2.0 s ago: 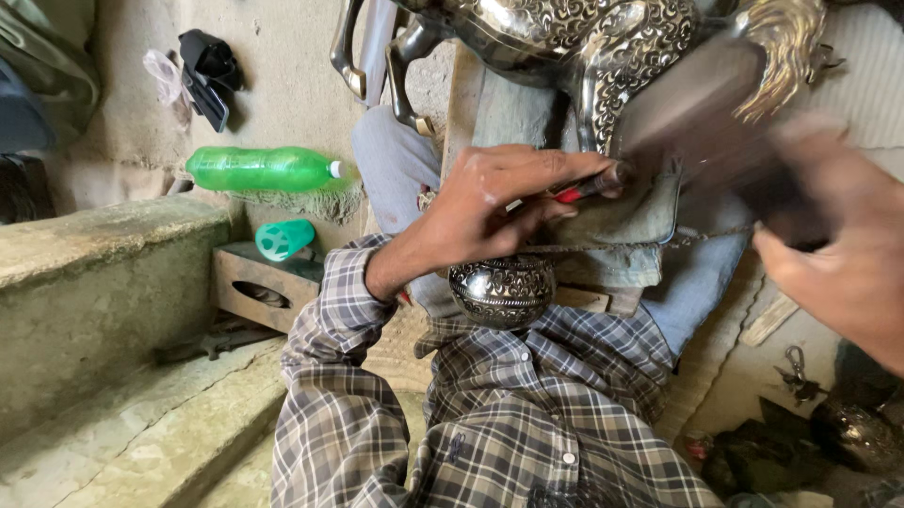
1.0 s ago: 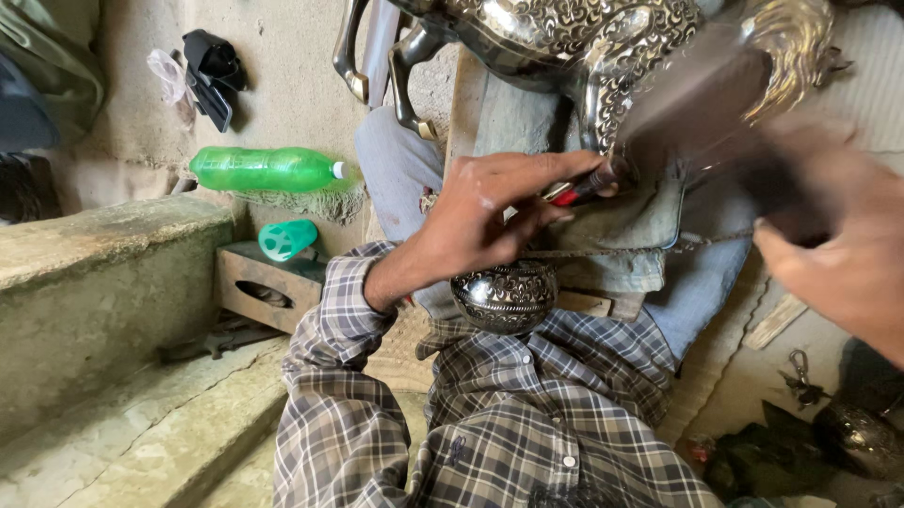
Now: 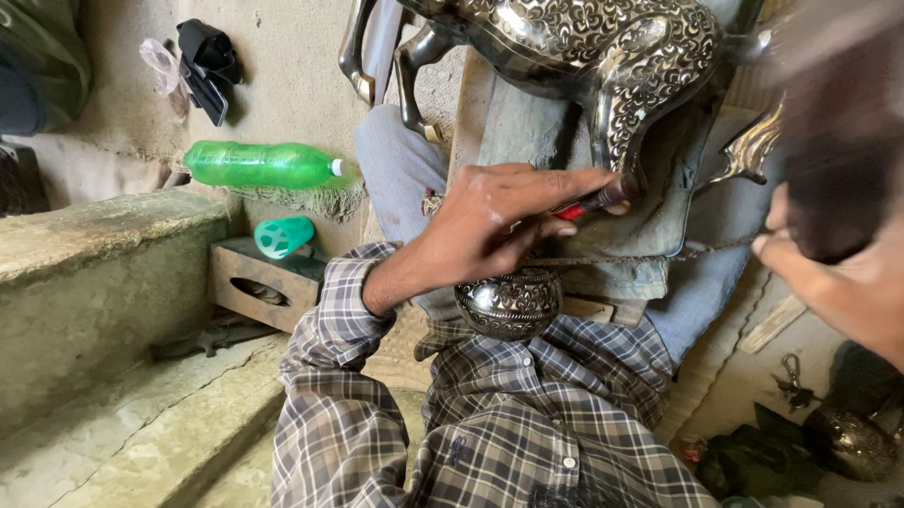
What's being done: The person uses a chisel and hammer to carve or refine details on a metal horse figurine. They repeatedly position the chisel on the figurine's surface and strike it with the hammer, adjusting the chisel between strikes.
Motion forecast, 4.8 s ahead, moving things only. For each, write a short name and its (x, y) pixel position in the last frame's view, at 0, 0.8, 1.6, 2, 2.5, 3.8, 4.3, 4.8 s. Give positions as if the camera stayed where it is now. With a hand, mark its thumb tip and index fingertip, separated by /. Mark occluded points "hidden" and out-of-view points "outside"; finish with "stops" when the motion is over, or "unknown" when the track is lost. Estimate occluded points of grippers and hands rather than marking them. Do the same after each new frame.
metal chisel with red band: (586, 206) (581, 217) (543, 192) (558, 174) (617, 209) (633, 215) (627, 228) (631, 228)
dark wooden bat-shaped mallet: (836, 134) (710, 200) (759, 217) (848, 307) (879, 272) outside outside (867, 246)
left hand: (553, 214)/(601, 177) (555, 225)/(600, 188) (546, 209)/(561, 181) (558, 204)/(571, 158) (590, 213)/(637, 180) (605, 234)/(650, 197) (606, 243)/(642, 205) (610, 254)/(654, 207)
right hand: (763, 246)/(789, 187) (770, 249)/(776, 179) (764, 273)/(813, 192) (707, 286)/(738, 264) (756, 307)/(793, 301) (849, 300)/outside outside outside

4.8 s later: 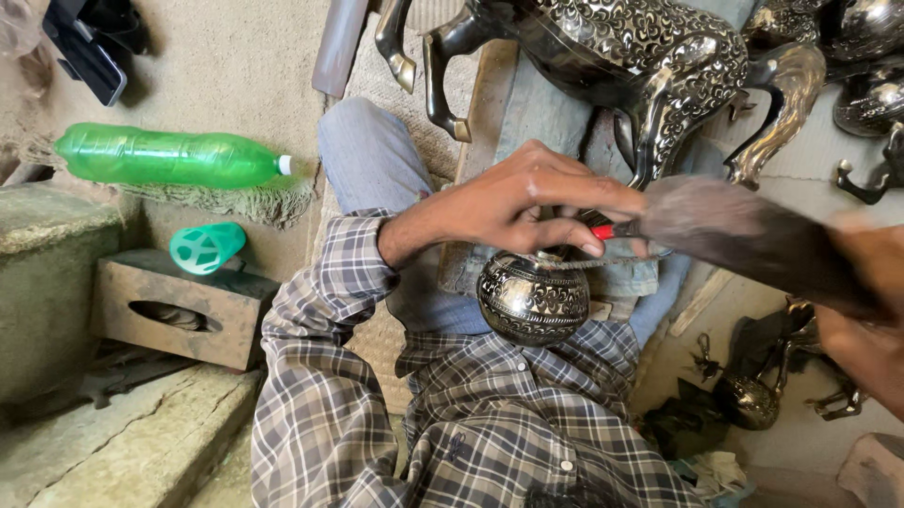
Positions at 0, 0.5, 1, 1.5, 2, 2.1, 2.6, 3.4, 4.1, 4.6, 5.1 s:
metal chisel with red band: (619, 230) (623, 236) (609, 210) (607, 17) (646, 9) (642, 17) (641, 41) (634, 63) (634, 77) (636, 72) (639, 83)
dark wooden bat-shaped mallet: (763, 243) (850, 237) (797, 234) (767, 286) (866, 176) (881, 139) outside (782, 58) (790, 51) (902, 43) (810, 67)
left hand: (596, 255)/(643, 211) (593, 254)/(644, 220) (594, 227)/(636, 194) (622, 66)/outside (641, 60)/outside (637, 67)/outside (629, 84)/outside (628, 93)/(648, 8) (624, 107)/(648, 24) (625, 101)/(651, 29) (630, 109)/(667, 35)
right hand: (804, 303)/(796, 257) (825, 298)/(807, 271) (797, 303)/(819, 266) (668, 268)/(725, 255) (758, 229)/(778, 231) (770, 211)/(791, 206) (797, 149)/(884, 60) (809, 145)/(889, 56) (807, 150)/(880, 63) (802, 164)/(866, 79) (797, 169)/(855, 87)

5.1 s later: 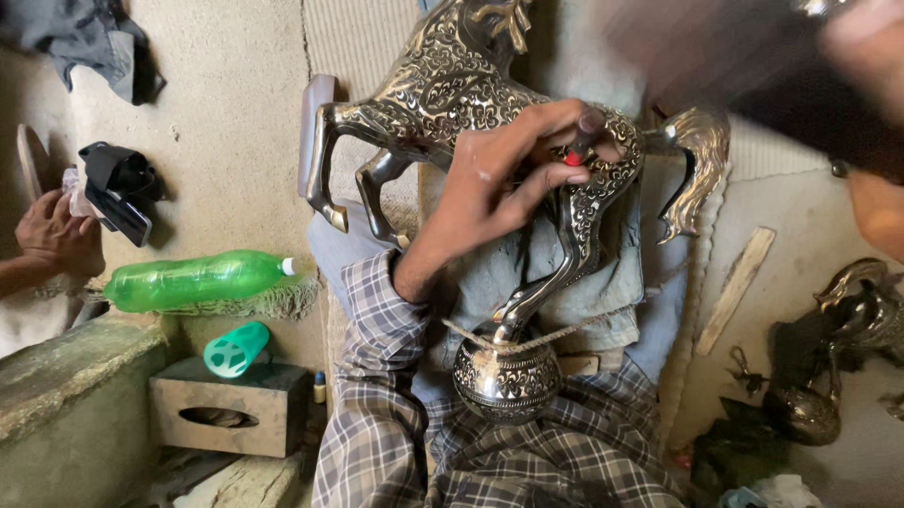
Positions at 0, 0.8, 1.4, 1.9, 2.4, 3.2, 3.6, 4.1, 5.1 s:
metal chisel with red band: (578, 147) (575, 159) (581, 149) (578, 154) (582, 156) (577, 160) (576, 165) (575, 172) (569, 171)
dark wooden bat-shaped mallet: (763, 78) (716, 119) (786, 78) (721, 113) (797, 88) (870, 56) (741, 103) (726, 126) (839, 63)
left hand: (578, 168)/(589, 104) (578, 178)/(591, 127) (573, 172)/(583, 114) (574, 178)/(585, 111) (576, 184)/(590, 116) (570, 185)/(580, 125) (571, 193)/(583, 130) (570, 194)/(581, 135) (564, 191)/(576, 135)
right hand: (779, 175)/(814, 88) (777, 181)/(804, 99) (778, 184)/(800, 103) (778, 185)/(796, 106) (779, 187)/(792, 110) (778, 190)/(784, 115) (781, 192)/(786, 118) (784, 194)/(784, 120) (791, 197)/(782, 126)

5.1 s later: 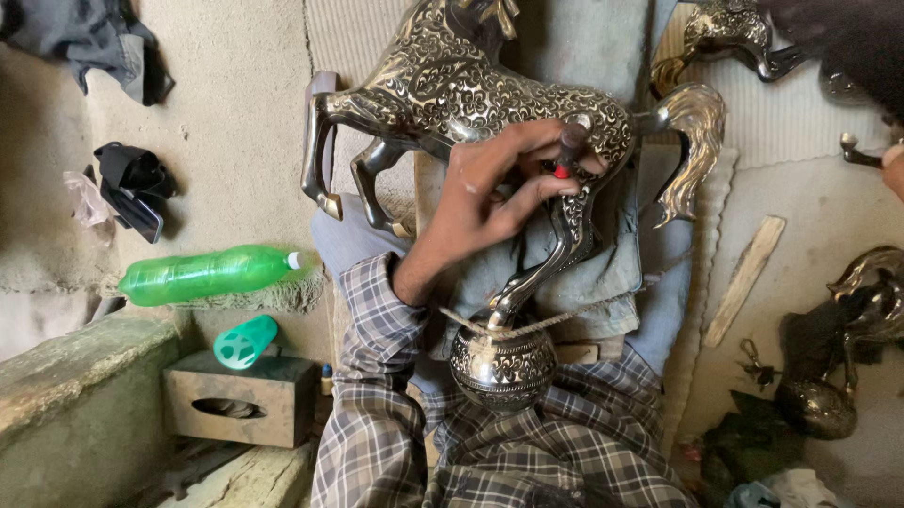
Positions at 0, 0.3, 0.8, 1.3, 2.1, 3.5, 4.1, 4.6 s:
metal chisel with red band: (566, 159) (564, 171) (564, 168) (562, 177) (563, 187) (565, 193) (527, 160) (535, 179)
dark wooden bat-shaped mallet: (847, 42) (719, 127) (771, 81) (724, 135) (716, 149) (731, 140) (768, 283) (844, 155)
left hand: (562, 180)/(573, 123) (565, 189)/(576, 132) (570, 190)/(579, 135) (566, 193)/(577, 142) (562, 198)/(576, 152) (558, 211)/(572, 178) (543, 188)/(526, 137) (544, 199)/(546, 148)
right hand: (799, 183)/(789, 110) (799, 188)/(787, 116) (805, 192)/(790, 121) (810, 197)/(790, 129) (813, 201)/(787, 136) (830, 207)/(793, 146) (667, 283)/(700, 273) (756, 208)/(778, 205)

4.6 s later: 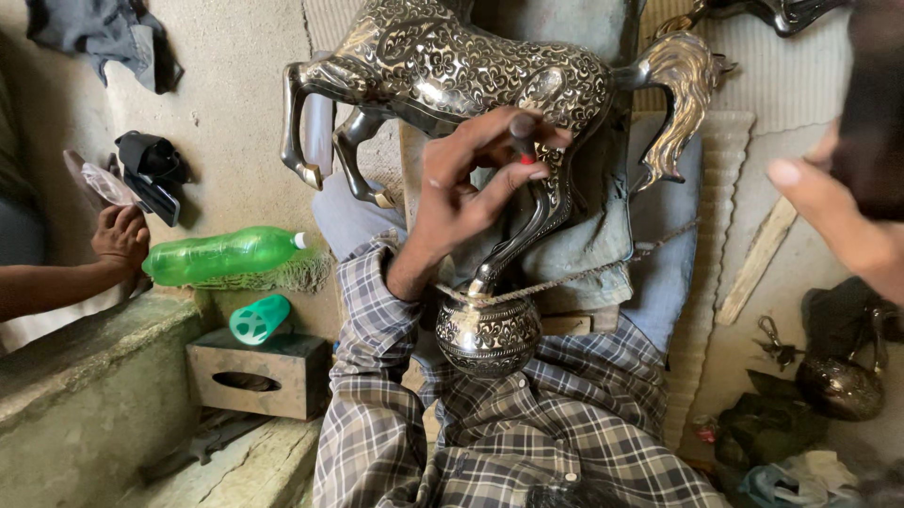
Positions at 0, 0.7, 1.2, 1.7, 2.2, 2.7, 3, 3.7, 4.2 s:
metal chisel with red band: (525, 148) (534, 142) (539, 156) (542, 158) (541, 161) (547, 166) (552, 166) (566, 160) (564, 173)
dark wooden bat-shaped mallet: (873, 113) (733, 68) (654, 101) (669, 99) (765, 72) (707, 82) (693, 106) (787, 101) (721, 146)
left hand: (536, 170)/(534, 115) (544, 169)/(540, 114) (547, 176)/(547, 119) (549, 182)/(552, 125) (550, 186)/(549, 134) (554, 188)/(560, 133) (557, 187)/(563, 130) (564, 194)/(575, 130) (563, 199)/(579, 136)
right hand: (773, 175)/(798, 171) (779, 139)/(737, 32) (790, 147)/(743, 28) (819, 138)/(720, 70) (799, 148)/(732, 52) (793, 158)/(742, 61) (791, 162)/(746, 68) (782, 189)/(768, 75) (795, 207)/(801, 100)

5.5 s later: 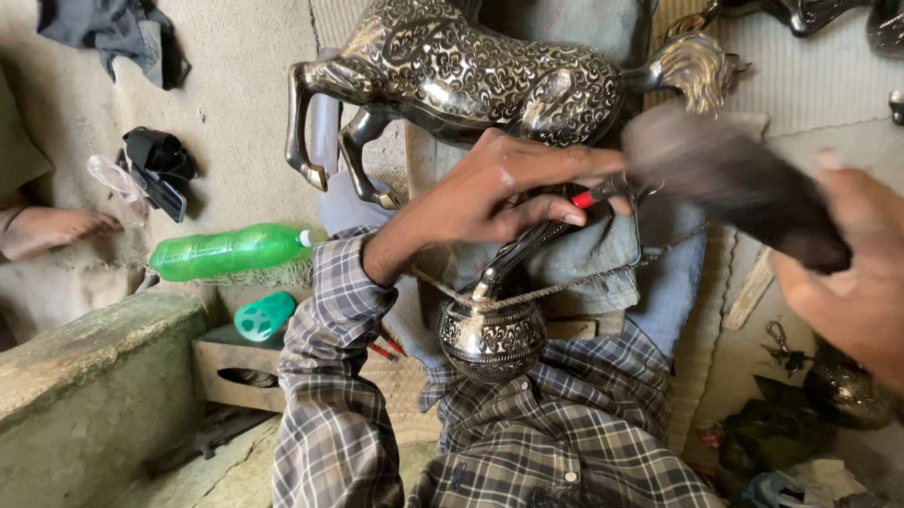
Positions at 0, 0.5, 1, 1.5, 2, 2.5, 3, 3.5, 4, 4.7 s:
metal chisel with red band: (599, 193) (607, 197) (605, 207) (609, 214) (610, 219) (611, 222) (609, 225) (606, 231) (603, 235) (597, 237)
dark wooden bat-shaped mallet: (737, 183) (839, 161) (730, 198) (830, 177) (748, 213) (773, 210) (843, 198) (735, 227) (819, 230) (864, 289)
left hand: (575, 212)/(618, 171) (582, 217)/(624, 176) (572, 208)/(619, 180) (566, 211)/(622, 192) (568, 219)/(629, 199) (583, 243)/(636, 203) (582, 246)/(637, 204) (581, 249)/(639, 209) (575, 246)/(633, 216) (569, 259)/(625, 216)
right hand: (778, 247)/(793, 200) (768, 260)/(790, 207) (764, 254)/(808, 179) (768, 264)/(820, 214) (764, 260)/(790, 234) (757, 259)/(809, 197) (766, 264)/(786, 224) (754, 267)/(776, 241) (760, 271)/(793, 246) (788, 283)/(816, 281)

